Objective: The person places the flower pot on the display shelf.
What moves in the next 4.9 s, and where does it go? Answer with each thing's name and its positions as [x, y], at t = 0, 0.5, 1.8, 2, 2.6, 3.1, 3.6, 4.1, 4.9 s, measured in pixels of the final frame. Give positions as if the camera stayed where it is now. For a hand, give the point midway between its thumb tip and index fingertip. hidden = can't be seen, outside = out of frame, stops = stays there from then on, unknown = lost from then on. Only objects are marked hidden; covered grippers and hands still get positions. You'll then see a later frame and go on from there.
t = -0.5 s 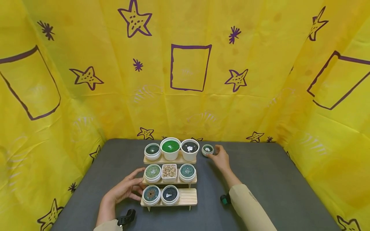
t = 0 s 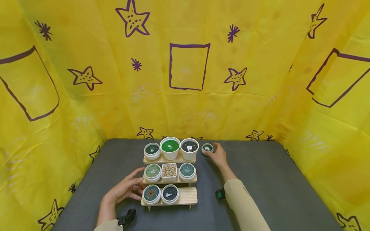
small white pot with dark green top: [208, 150] [207, 149] [208, 150] [206, 151] [205, 156] [204, 164] [205, 172] [206, 182] [197, 193]
right hand: [208, 148] [208, 148] [208, 151] [206, 152] [205, 157] [204, 166] [205, 174] [206, 184] [196, 196]

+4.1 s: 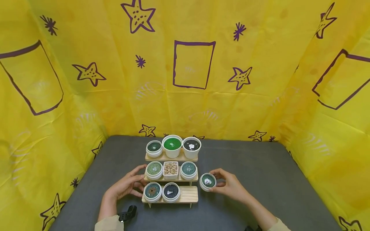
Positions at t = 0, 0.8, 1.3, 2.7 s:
small white pot with dark green top: [208, 182] [198, 193] [194, 192] [190, 192]
right hand: [207, 183] [197, 195] [193, 194] [189, 193]

